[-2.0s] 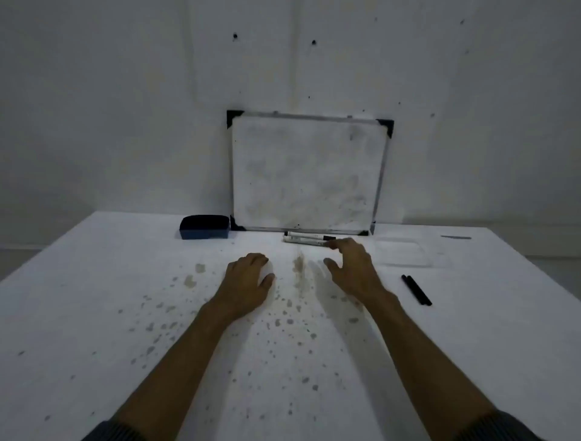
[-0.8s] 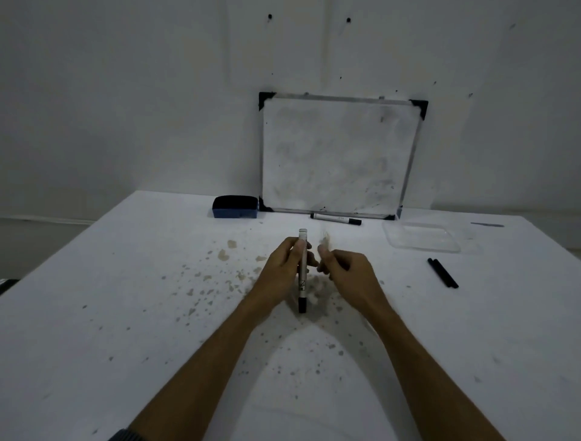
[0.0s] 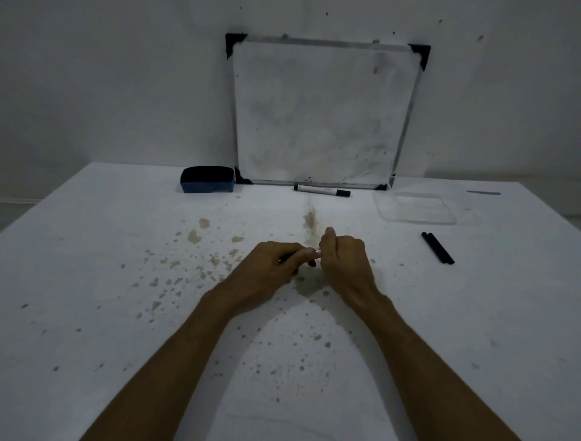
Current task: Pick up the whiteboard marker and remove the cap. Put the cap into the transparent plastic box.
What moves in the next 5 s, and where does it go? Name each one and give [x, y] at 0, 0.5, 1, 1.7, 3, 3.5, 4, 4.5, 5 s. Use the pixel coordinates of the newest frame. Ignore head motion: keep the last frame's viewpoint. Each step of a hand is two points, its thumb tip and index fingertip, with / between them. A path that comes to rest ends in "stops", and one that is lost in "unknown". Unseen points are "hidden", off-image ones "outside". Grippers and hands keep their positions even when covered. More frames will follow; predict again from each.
white marker with black cap and white end: [307, 256] [306, 258] [302, 263] [266, 248] [305, 232] [325, 225] [352, 227] [331, 241] [359, 260]
black ink cartridge stick: hidden hidden hidden hidden hidden [278, 255] [277, 241] [279, 245] [401, 205]
left hand: [310, 245]/[317, 260] [303, 250]/[308, 265] [300, 249]/[300, 272] [271, 223]/[285, 227] [270, 233]/[302, 231] [280, 235]/[307, 239] [270, 238]/[285, 234] [280, 246]/[288, 235] [400, 209]/[400, 206]
right hand: [328, 228]/[325, 261] [319, 230]/[319, 264] [318, 234]/[319, 268] [306, 247]/[310, 243] [300, 236]/[296, 230] [319, 220]/[314, 235] [352, 219]/[337, 228] [334, 245]/[336, 238] [436, 231]/[432, 229]

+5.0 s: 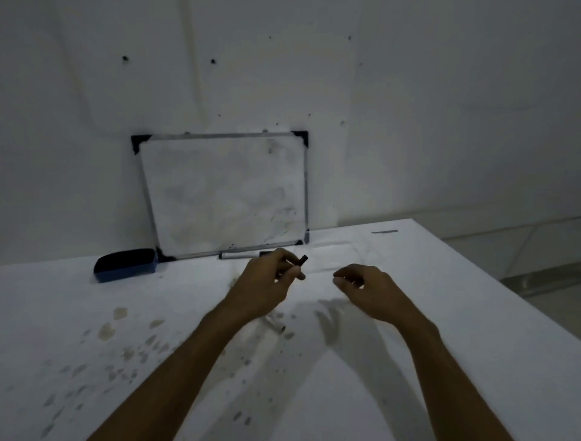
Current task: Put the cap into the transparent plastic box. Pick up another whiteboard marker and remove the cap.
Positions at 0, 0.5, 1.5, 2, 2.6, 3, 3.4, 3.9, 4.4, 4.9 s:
white marker with black cap and white end: [271, 322] [271, 323] [273, 324] [273, 268] [179, 342] [183, 347] [183, 346] [171, 336] [186, 352] [193, 348]
small white marker end plug: [192, 340] [192, 340] [192, 340] [192, 340] [192, 340] [193, 339] [194, 339] [194, 338] [211, 305] [203, 315]
black ink cartridge stick: [296, 265] [340, 245] [329, 249] stops
black ink cartridge stick: [346, 292] [346, 292] [346, 291] [320, 278] [235, 292] [233, 299] [220, 302] hidden hidden hidden
left hand: [297, 267]/[298, 264] [338, 245]/[336, 242] [279, 326]/[285, 309] [278, 263]/[281, 259] [195, 305]/[211, 310] [207, 313]/[219, 315] [203, 311]/[217, 314] [178, 299]/[197, 298] [210, 317]/[221, 308] [211, 316]/[223, 320]
right hand: [336, 279]/[335, 277] [373, 274]/[386, 260] [342, 298]/[352, 291] [333, 285]/[335, 284] [245, 285]/[242, 283] [241, 289]/[237, 285] [223, 299]/[224, 289] [202, 341]/[210, 328] [239, 293]/[233, 286] [230, 305]/[222, 296]

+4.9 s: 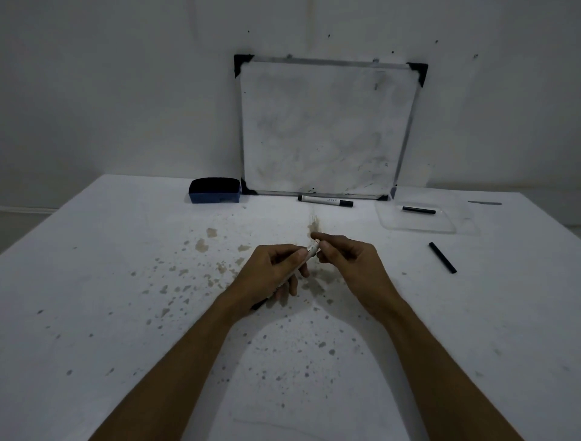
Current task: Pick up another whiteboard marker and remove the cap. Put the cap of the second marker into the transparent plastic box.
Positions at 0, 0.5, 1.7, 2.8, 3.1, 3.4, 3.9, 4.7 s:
white marker with black cap and white end: [287, 275] [283, 278] [256, 198] [254, 212] stops
white marker with black cap and black end: [326, 201] [326, 201] [326, 201] [326, 201] [322, 203] [327, 208] [324, 259] [328, 254]
small black marker end plug: [300, 197] [300, 197] [300, 197] [300, 197] [301, 196] [309, 189] [307, 257] [293, 247]
left hand: [305, 250]/[314, 257] [300, 249]/[309, 261] [257, 206]/[253, 212] [318, 238]/[310, 221] [319, 237]/[310, 218] [308, 209]/[294, 197] [313, 236]/[313, 249] [309, 236]/[315, 260]
right hand: [323, 244]/[315, 233] [318, 246]/[309, 239] [308, 230]/[313, 224] [335, 207]/[337, 196] [333, 204]/[339, 201] [339, 215]/[337, 219] [318, 258]/[316, 249] [317, 256]/[319, 251]

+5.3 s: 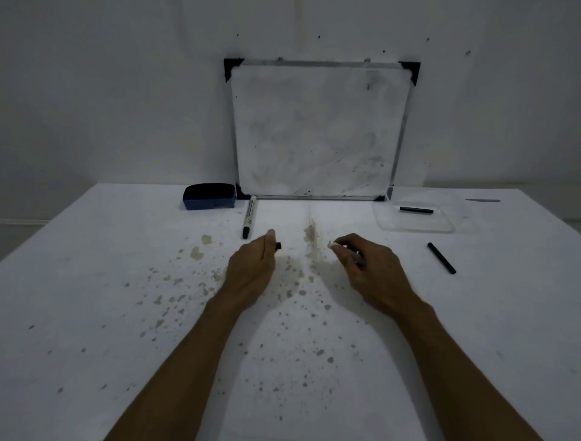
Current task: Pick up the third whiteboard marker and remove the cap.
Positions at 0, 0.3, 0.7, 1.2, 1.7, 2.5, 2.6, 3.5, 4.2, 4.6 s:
white marker with black cap and black end: [350, 254] [335, 257] [329, 257] [324, 234] [348, 227] [333, 238] [336, 237] [329, 253] [343, 266] [343, 266]
small black marker end plug: [278, 246] [294, 256] [292, 256] stops
black ink cartridge stick: hidden hidden hidden hidden hidden [292, 267] [295, 267] [270, 233] [400, 217] [437, 197]
left hand: [271, 233]/[276, 260] [294, 247]/[285, 253] [296, 235]/[299, 234] [294, 235]/[299, 236] [295, 246]/[329, 258] [305, 245]/[330, 254] [306, 245]/[330, 256] [268, 236]/[272, 229] [397, 220]/[396, 220] [433, 194]/[430, 194]
right hand: [335, 246]/[333, 244] [323, 253]/[322, 242] [318, 253]/[317, 240] [339, 228]/[335, 227] [349, 217]/[339, 229] [319, 235]/[316, 242] [322, 231]/[319, 239] [329, 256]/[336, 250] [448, 247]/[444, 246] [474, 253]/[474, 247]

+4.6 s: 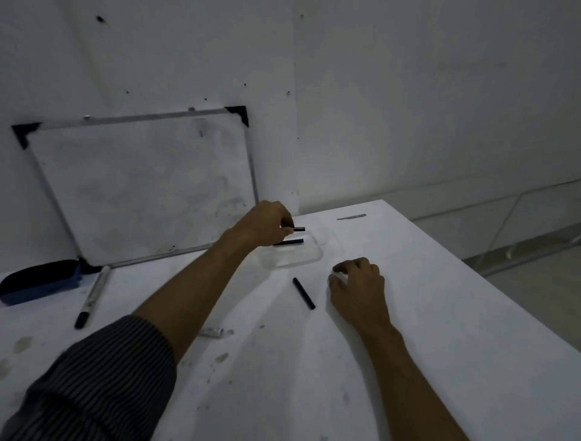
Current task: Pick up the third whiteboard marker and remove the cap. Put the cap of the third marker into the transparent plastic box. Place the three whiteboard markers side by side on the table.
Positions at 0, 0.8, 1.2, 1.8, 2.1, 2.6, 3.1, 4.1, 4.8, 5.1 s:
white marker with black cap and black end: [209, 332] [209, 332] [195, 330] [112, 361] [115, 358] [117, 365] [112, 364] [91, 361] [124, 376] [133, 364]
small black marker end plug: [123, 341] [123, 341] [123, 341] hidden hidden hidden hidden [134, 330] [153, 327] [145, 328]
black ink cartridge stick: [303, 294] [303, 292] [286, 291] [166, 297] [155, 304] [165, 308] hidden hidden hidden hidden
black ink cartridge stick: [295, 229] [286, 244] stops
left hand: [289, 228]/[289, 227] [261, 261]/[266, 255] [205, 342]/[212, 325] [103, 336]/[130, 338] [103, 333]/[131, 330] [108, 338]/[133, 338] [102, 335]/[126, 332] [81, 329]/[95, 323] [128, 346]/[142, 334] [129, 344]/[144, 333]
right hand: [334, 279]/[336, 272] [294, 295]/[311, 284] [293, 297]/[299, 298] [174, 299]/[173, 298] [162, 302]/[158, 301] [170, 301]/[170, 296] [134, 320]/[126, 309] [131, 336]/[136, 323] [155, 318]/[154, 312] [151, 325]/[151, 313]

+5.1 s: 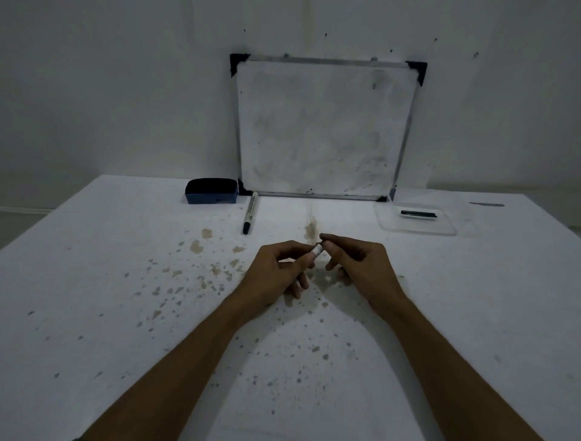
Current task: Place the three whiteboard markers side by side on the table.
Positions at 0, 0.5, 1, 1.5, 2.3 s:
white marker with black cap and black end: [300, 271] [285, 277] [278, 250] [271, 232] [257, 215]
small black marker end plug: [321, 244] [314, 246] [278, 209] [258, 197] [255, 194]
left hand: [317, 251]/[320, 248] [299, 248]/[310, 259] [278, 222]/[290, 224] [233, 206]/[238, 215] [226, 232]/[233, 218]
right hand: [329, 242]/[324, 234] [322, 244]/[312, 236] [302, 251]/[315, 242] [272, 234]/[274, 235] [255, 207]/[267, 220]

